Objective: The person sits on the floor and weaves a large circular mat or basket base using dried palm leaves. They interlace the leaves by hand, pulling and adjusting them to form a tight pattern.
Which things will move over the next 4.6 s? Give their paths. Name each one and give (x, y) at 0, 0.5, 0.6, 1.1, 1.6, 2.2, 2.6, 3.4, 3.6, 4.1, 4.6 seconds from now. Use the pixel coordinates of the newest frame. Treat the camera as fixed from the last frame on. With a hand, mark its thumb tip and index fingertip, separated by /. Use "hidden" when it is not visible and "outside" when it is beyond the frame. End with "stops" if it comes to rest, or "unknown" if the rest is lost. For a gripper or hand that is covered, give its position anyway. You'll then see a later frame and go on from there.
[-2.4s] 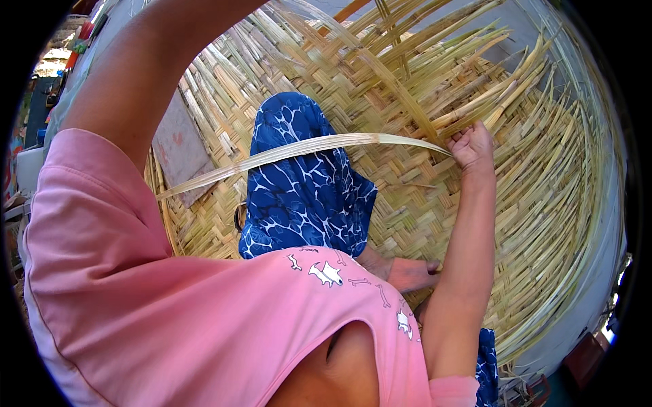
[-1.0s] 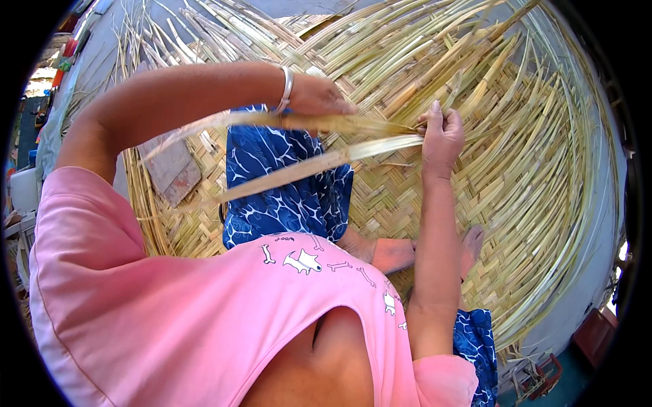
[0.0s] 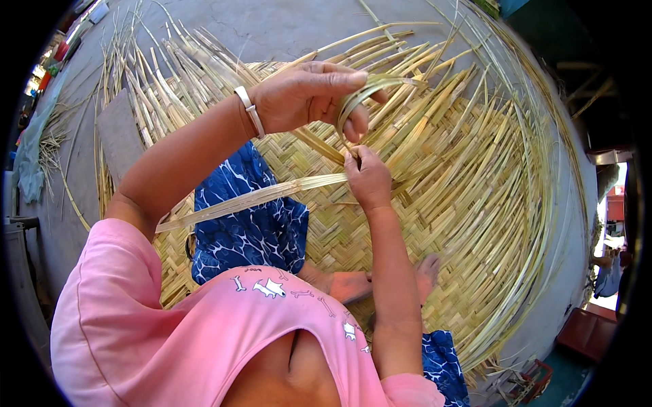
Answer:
wide pale palm leaf strip: (255, 197) (255, 197) (255, 197) (255, 197) (255, 197) (166, 149) (155, 150) (208, 193) (222, 203) (265, 233) (261, 245)
long yellow-green palm leaf strip: (372, 85) (437, 217) (458, 208) (526, 240) (549, 323) (311, 80) (298, 97) (298, 126) (291, 133) (238, 207) (263, 241)
left hand: (362, 81)/(379, 103) (332, 267)/(335, 255) (327, 264)/(330, 255) (320, 250)/(320, 248) (345, 245)/(349, 235) (293, 62)/(296, 64) (279, 69)/(271, 76) (319, 156)/(327, 139) (313, 164)/(318, 147) (335, 221)/(312, 195) (269, 89)/(270, 81)
right hand: (349, 157)/(354, 154) (475, 146)/(463, 127) (487, 154)/(471, 133) (598, 218)/(594, 191) unknown

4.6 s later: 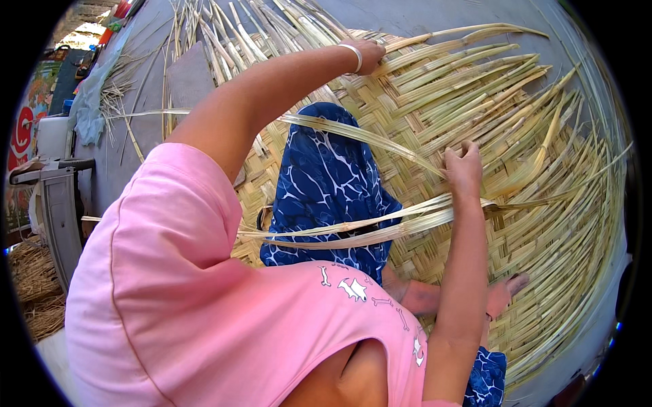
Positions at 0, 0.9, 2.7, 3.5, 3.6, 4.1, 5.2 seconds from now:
wide pale palm leaf strip: (351, 241) (351, 241) (351, 241) (335, 242) (332, 244) (342, 201) (318, 212)
long yellow-green palm leaf strip: (341, 227) (341, 227) (341, 227) (318, 219) (316, 221) hidden hidden
bunch of dried palm leaves: (499, 127) (499, 125) (534, 142) (542, 142) (548, 162) (551, 168) (495, 120)
left hand: (375, 64)/(376, 56) (374, 51)/(368, 40) (427, 162)/(406, 165) (417, 214)/(412, 198) (416, 215)/(411, 199) (464, 169)/(460, 157) (413, 168)/(423, 157)
right hand: (449, 150)/(461, 145) (469, 153)/(481, 150) (487, 150)/(487, 152) (499, 155)/(497, 157) (503, 163)/(503, 165) (501, 168)/(501, 168) (421, 125)/(411, 132)

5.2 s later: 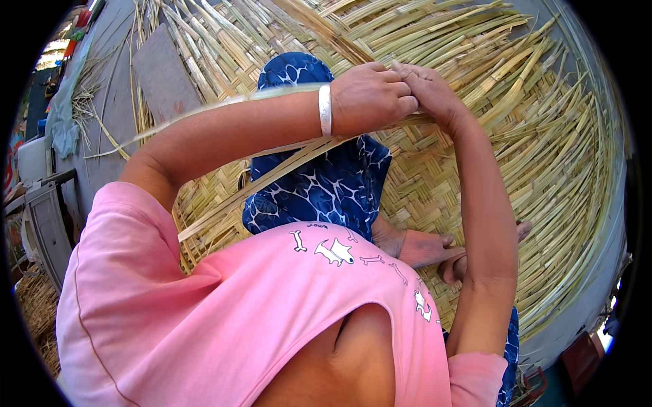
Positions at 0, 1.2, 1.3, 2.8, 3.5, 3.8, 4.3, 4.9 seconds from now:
bunch of dried palm leaves: (484, 76) (484, 76) (484, 76) (494, 49) (468, 40) (472, 66) (472, 66) hidden
left hand: (396, 109)/(406, 97) (340, 22)/(342, 17) (339, 23)/(341, 19) outside (410, 26)/(410, 13) (385, 117)/(353, 110) (374, 90)/(357, 71) (323, 145)/(304, 132)
right hand: (400, 64)/(390, 74) (442, 90)/(441, 85) (442, 91)/(442, 86) (431, 73)/(422, 67) (441, 77)/(439, 95) (436, 85)/(432, 100) (394, 103)/(392, 97) (396, 78)/(388, 75)

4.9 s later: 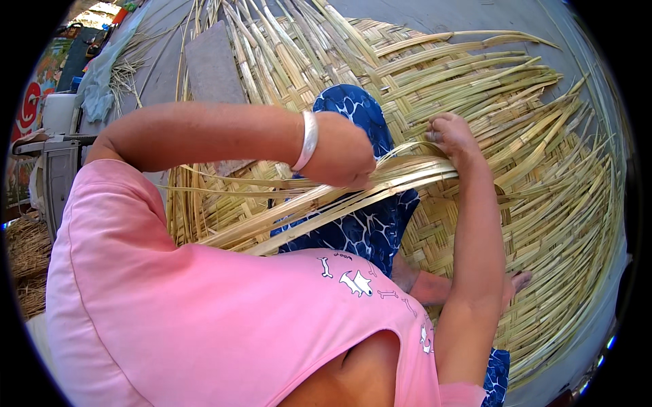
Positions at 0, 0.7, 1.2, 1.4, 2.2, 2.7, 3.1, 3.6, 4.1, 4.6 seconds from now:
thin golden palm leaf strip: hidden hidden (401, 65) (421, 67) (442, 71) (465, 106) (465, 86) (375, 68) (344, 84) (364, 79)
left hand: (364, 178)/(348, 163) (359, 53)/(370, 45) (395, 36)/(398, 31) (421, 27)/(423, 25) (453, 27)/(457, 24) (437, 90)/(425, 89) (452, 95)/(454, 97) (386, 92)/(390, 84) (288, 183)/(293, 173) (301, 135)/(302, 114)
right hand: (432, 126)/(426, 121) (426, 141)/(429, 139) (435, 131)/(443, 126) (447, 127)/(454, 120) (431, 126)/(428, 121) (439, 130)/(438, 131) (428, 133)/(430, 130) (432, 131)/(424, 126) (426, 143)/(419, 141) (433, 137)/(423, 134)

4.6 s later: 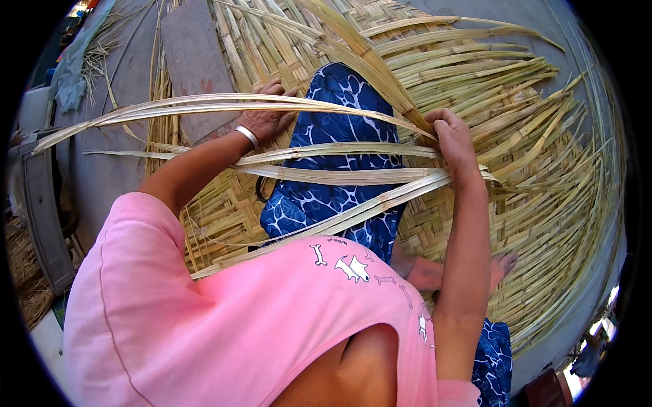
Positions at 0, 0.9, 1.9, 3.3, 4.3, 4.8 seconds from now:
thin golden palm leaf strip: (367, 56) (401, 74) (413, 76) hidden hidden hidden
left hand: (293, 112)/(294, 90) (299, 93)/(300, 75) (391, 74)/(408, 62) (397, 168)/(391, 155) (381, 61)/(377, 54) (354, 33)/(361, 30)
right hand: (437, 123)/(426, 119) (460, 112)/(462, 115) (465, 112)/(468, 117) (520, 234)/(517, 237) (407, 94)/(409, 90) (404, 103)/(408, 93)

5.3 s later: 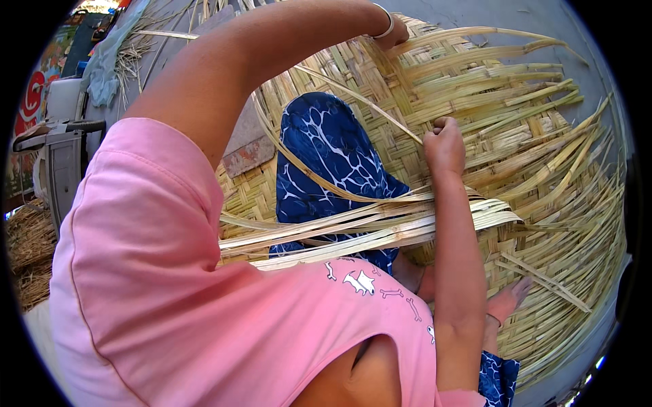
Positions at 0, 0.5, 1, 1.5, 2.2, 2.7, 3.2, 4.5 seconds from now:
long narrow palm leaf strip: (397, 71) (435, 71) (465, 74) (488, 57) (454, 119) (453, 101) (374, 43) (269, 13)
left hand: (389, 49)/(394, 43) (432, 30)/(432, 29) (470, 32)/(466, 33) (469, 55)/(469, 43) (491, 110)/(466, 99) (526, 98)/(504, 91) unknown
right hand: (434, 133)/(439, 125) (437, 128)/(448, 119) (438, 120)/(443, 115) (448, 121)/(447, 126) (440, 129)/(443, 133) (431, 130)/(438, 130) (427, 127)/(433, 128) (423, 124)/(430, 128)

